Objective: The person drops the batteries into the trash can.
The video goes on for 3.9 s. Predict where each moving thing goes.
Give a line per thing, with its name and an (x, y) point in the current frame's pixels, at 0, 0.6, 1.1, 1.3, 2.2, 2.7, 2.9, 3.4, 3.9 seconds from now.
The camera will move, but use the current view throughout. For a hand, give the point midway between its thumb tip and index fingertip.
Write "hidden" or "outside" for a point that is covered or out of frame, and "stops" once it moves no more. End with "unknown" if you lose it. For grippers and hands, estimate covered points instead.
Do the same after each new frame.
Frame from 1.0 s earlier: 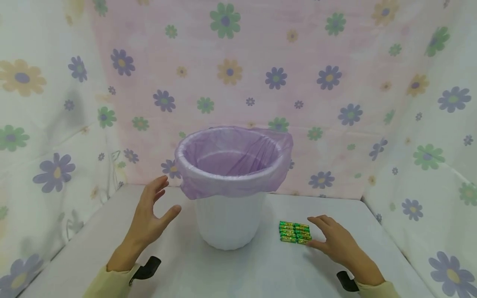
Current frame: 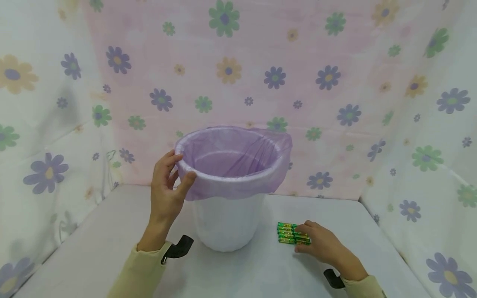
green and yellow battery: (303, 243) (303, 243) (304, 243) (304, 244) (305, 242) (301, 209) (302, 195) (281, 162) (256, 148)
right hand: (290, 241) (289, 246) (294, 249) (295, 249) (297, 242) (295, 211) (297, 197) (277, 165) (250, 150)

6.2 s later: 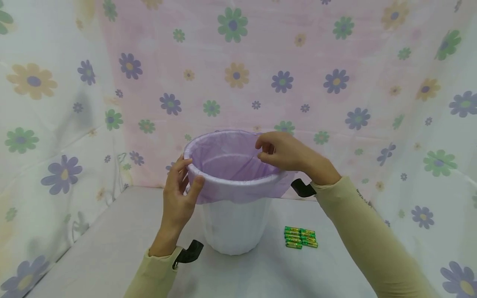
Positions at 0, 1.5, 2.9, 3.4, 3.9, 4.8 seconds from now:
right hand: (254, 154) (302, 204) (285, 244) (285, 247) (284, 250) (282, 251)

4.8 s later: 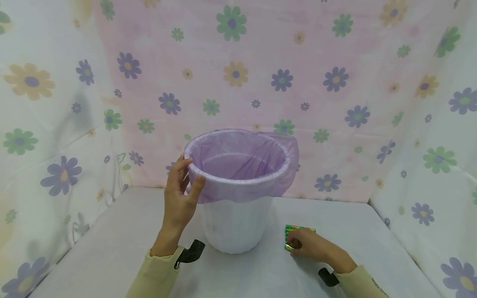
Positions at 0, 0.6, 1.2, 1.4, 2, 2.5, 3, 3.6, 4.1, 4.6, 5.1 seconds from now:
green and yellow battery: (291, 248) (298, 227) (309, 190) (312, 176) (300, 157) (278, 156) (262, 159) (248, 158) (243, 161) hidden hidden
right hand: (283, 249) (292, 229) (304, 194) (307, 182) (295, 161) (274, 160) (258, 161) (244, 161) (238, 163) (238, 163) (243, 159)

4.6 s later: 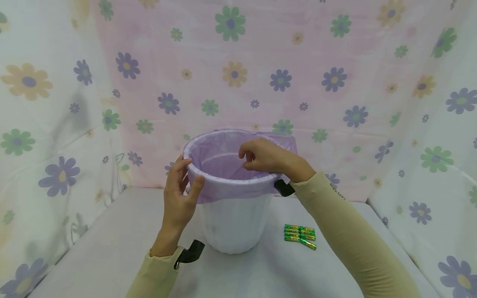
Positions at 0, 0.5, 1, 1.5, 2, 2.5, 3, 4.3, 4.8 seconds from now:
right hand: (237, 163) (242, 159) (263, 155) (288, 154) (299, 178) (297, 201) (296, 221) (298, 244) (298, 244)

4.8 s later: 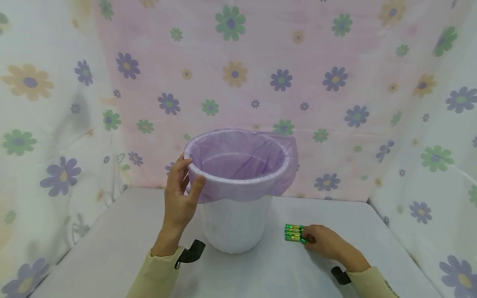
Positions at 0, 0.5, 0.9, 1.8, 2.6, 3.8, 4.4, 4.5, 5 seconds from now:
green and yellow battery: (306, 242) (306, 241) (305, 242) (308, 201) (305, 160) (256, 153) (244, 157) (243, 158) hidden
right hand: (299, 243) (298, 243) (299, 242) (303, 204) (300, 163) (251, 156) (240, 160) stops

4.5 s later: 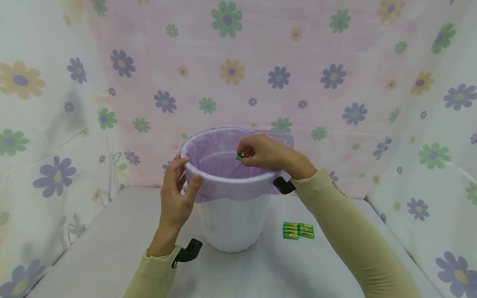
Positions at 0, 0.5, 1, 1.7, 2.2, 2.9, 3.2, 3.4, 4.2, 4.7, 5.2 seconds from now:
right hand: (236, 159) (235, 160) (235, 159) (260, 153) (284, 163) (293, 198) (289, 210) (287, 219) (284, 236) (282, 240) (282, 243)

